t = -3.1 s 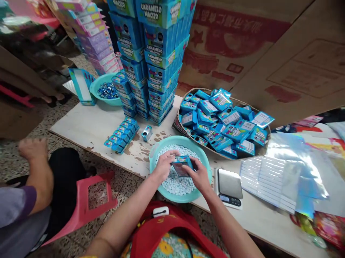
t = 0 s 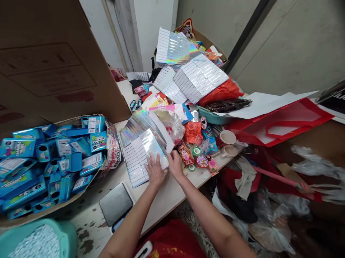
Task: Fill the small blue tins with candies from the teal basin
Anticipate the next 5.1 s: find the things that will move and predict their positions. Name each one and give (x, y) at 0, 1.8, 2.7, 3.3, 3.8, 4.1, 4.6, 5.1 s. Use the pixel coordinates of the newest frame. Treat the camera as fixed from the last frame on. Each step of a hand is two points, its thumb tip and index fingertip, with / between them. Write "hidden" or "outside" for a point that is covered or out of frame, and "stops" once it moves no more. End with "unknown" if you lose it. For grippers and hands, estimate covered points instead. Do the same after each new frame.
white paper with handwritten tallies: (163, 134) (160, 210) (141, 218) (137, 217) (144, 213) (146, 213) stops
slim white pen: hidden hidden (156, 211) (143, 226) (145, 210) (142, 205) (135, 212) (137, 222)
left hand: (165, 168)/(158, 155) (140, 208)/(145, 200) (127, 235)/(130, 228) (128, 249)/(129, 237) (120, 240)/(124, 239) (125, 249)/(127, 247) (121, 239)/(123, 235) (122, 237)/(124, 231)

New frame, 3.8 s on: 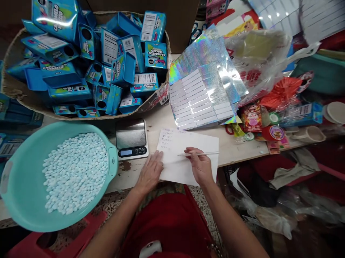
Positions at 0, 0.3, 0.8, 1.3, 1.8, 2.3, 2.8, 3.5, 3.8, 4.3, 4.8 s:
slim white pen: (198, 153) (192, 148) (183, 152) (180, 162) stops
left hand: (162, 170)/(165, 171) (164, 179)/(166, 178) (158, 170)/(160, 168) (159, 169)/(160, 165) stops
right hand: (193, 152)/(191, 153) (184, 148)/(184, 149) (173, 148)/(172, 145) (166, 154)/(167, 154) (165, 153)/(165, 155) (165, 154)/(165, 155) (166, 153)/(167, 155) stops

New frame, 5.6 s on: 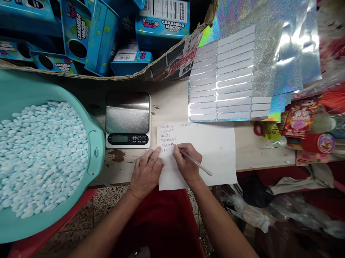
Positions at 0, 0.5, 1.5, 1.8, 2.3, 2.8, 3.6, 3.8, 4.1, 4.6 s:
slim white pen: (194, 161) (197, 161) (195, 160) (195, 161) (203, 158) hidden outside outside outside (230, 219)
left hand: (161, 165)/(162, 160) (162, 164)/(162, 160) (161, 164)/(162, 160) (161, 165)/(161, 160) (160, 167)/(161, 163) outside/(166, 235) outside outside outside (181, 192)/(177, 176)
right hand: (177, 147)/(177, 149) (179, 148)/(179, 150) (178, 147)/(179, 149) (179, 147)/(180, 150) (183, 148)/(185, 152) unknown

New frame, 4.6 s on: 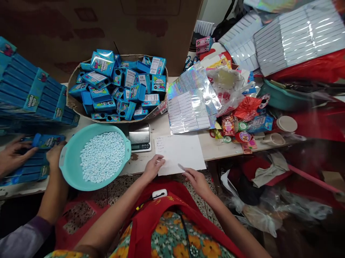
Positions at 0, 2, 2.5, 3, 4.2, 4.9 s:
slim white pen: (184, 169) hidden hidden (178, 167) (183, 143) (181, 150)
left hand: (164, 161)/(164, 158) outside (132, 175)/(135, 168) (139, 175)/(138, 178) (157, 153)/(160, 147) (158, 152)/(160, 146)

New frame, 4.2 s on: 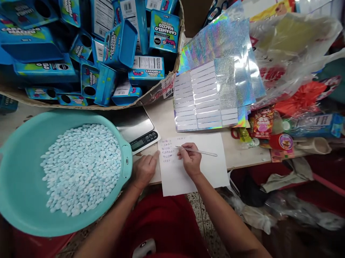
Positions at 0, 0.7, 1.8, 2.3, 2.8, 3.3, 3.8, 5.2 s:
white paper with handwritten tallies: (193, 163) (193, 163) (193, 163) (193, 163) (193, 163) (193, 163) (193, 163) (331, 194)
slim white pen: (197, 150) (192, 160) (209, 155) (244, 236) (227, 242) (201, 213) (202, 216) outside
left hand: (154, 161)/(159, 152) (155, 159)/(159, 150) (151, 162)/(151, 157) (175, 232)/(175, 214) (177, 250)/(177, 238) (175, 225)/(173, 220) (204, 226)/(201, 226) (265, 76)/(268, 79)
right hand: (181, 148)/(182, 148) (178, 153)/(178, 154) (194, 148)/(194, 150) (212, 229)/(204, 217) (195, 249)/(191, 235) (187, 249)/(182, 239) (205, 219)/(201, 217) outside

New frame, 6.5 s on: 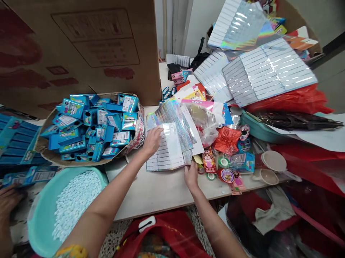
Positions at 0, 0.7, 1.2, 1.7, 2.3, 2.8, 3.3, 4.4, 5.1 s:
stack of holographic sticker sheets: (169, 136) (161, 140) stops
teal basin of pale candies: (67, 209) (67, 209) (35, 227) (15, 237) (42, 226) (33, 234) (40, 228) (18, 243) outside
small digital scale: (114, 171) (114, 171) (123, 169) (134, 181) (135, 181) (137, 179) (135, 180) (139, 180) (132, 186)
left hand: (160, 135)/(165, 128) (74, 218)/(77, 206) unknown
right hand: (185, 165)/(186, 158) (150, 193)/(152, 186) (101, 176)/(100, 172) (137, 196)/(138, 188) (137, 203)/(138, 198) (116, 188)/(114, 180) (137, 207)/(139, 203) (122, 184)/(119, 177) (146, 169)/(155, 164)

